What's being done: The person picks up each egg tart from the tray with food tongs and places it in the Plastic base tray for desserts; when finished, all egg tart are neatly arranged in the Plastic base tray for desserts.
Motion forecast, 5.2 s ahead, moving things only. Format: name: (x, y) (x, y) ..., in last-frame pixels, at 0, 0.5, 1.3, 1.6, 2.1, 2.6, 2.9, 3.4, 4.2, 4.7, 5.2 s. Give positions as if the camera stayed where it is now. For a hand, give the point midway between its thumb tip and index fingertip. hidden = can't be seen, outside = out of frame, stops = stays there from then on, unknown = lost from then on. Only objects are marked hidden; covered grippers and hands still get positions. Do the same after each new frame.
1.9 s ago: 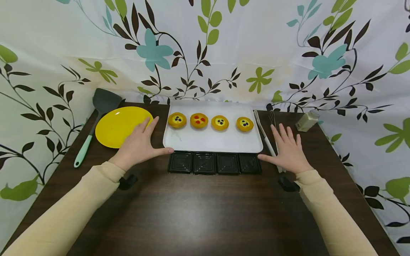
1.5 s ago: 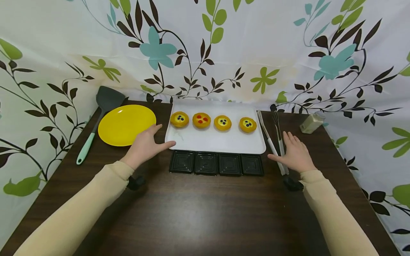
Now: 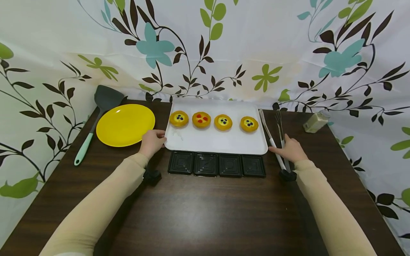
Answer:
metal food tongs: (277, 140) (282, 138) (289, 138) (284, 139) (277, 141) (272, 137) (270, 136) (278, 142) (291, 169) (292, 180) (292, 181)
egg tart with blueberries: (249, 124) (249, 124) (249, 124) (249, 124) (249, 124) (249, 124) (246, 120) (250, 124) (257, 150) (254, 161) (254, 162)
right hand: (280, 142) (287, 143) (295, 144) (291, 147) (282, 145) (277, 141) (276, 140) (284, 147) (298, 176) (296, 186) (296, 187)

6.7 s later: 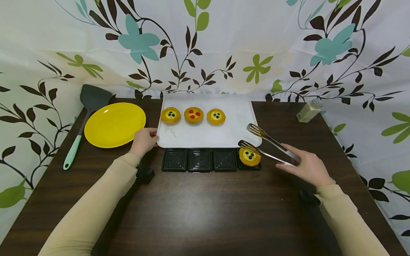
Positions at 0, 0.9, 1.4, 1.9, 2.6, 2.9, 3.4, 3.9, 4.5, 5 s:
metal food tongs: (279, 151) (247, 126) (243, 125) (245, 127) (256, 139) (259, 149) (263, 162) stops
egg tart with blueberries: (216, 117) (216, 117) (216, 117) (217, 118) (221, 129) (223, 137) (223, 153) stops
right hand: (281, 156) (252, 128) (247, 127) (251, 130) (260, 144) (262, 152) (264, 165) stops

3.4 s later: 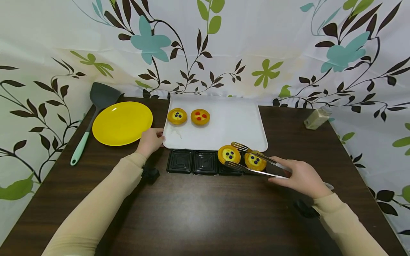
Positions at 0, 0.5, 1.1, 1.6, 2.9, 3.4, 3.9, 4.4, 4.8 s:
metal food tongs: (269, 167) (269, 169) (269, 169) (269, 169) (248, 131) (234, 122) (230, 122) (231, 124) (239, 131)
right hand: (270, 171) (270, 172) (270, 172) (270, 172) (247, 134) (233, 124) (229, 124) (231, 126) (238, 133)

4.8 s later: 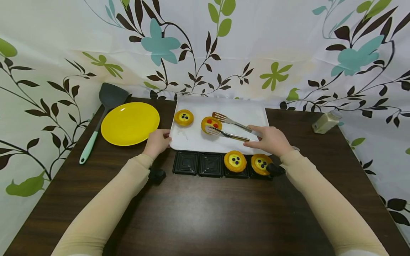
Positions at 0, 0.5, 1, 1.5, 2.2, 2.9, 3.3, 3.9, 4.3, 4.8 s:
metal food tongs: (246, 134) (249, 148) (253, 161) (250, 165) (250, 165) (251, 155) (240, 134) (217, 122) stops
egg tart with red fruit: (211, 126) (211, 140) (213, 154) (210, 160) stops
right hand: (246, 136) (250, 152) (253, 163) (250, 169) (249, 168) (249, 157) (240, 136) (216, 124) stops

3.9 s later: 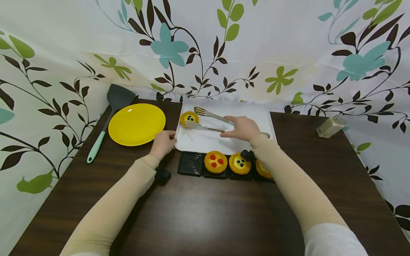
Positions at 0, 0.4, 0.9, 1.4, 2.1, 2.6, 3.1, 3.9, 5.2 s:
metal food tongs: (222, 124) (219, 124) (221, 124) (227, 139) (231, 164) (231, 165) (231, 165) (231, 164) (261, 145)
egg tart with blueberries: (189, 119) (189, 119) (189, 118) (190, 131) (190, 159) stops
right hand: (221, 126) (217, 125) (220, 126) (227, 141) (230, 168) (229, 168) (229, 168) (230, 168) (267, 153)

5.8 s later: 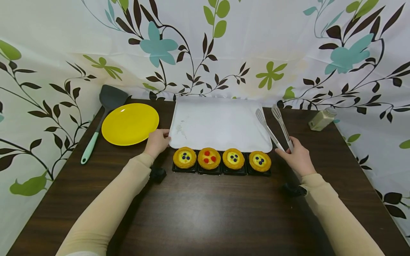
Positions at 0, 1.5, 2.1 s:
metal food tongs: (281, 137) (289, 139) (288, 139)

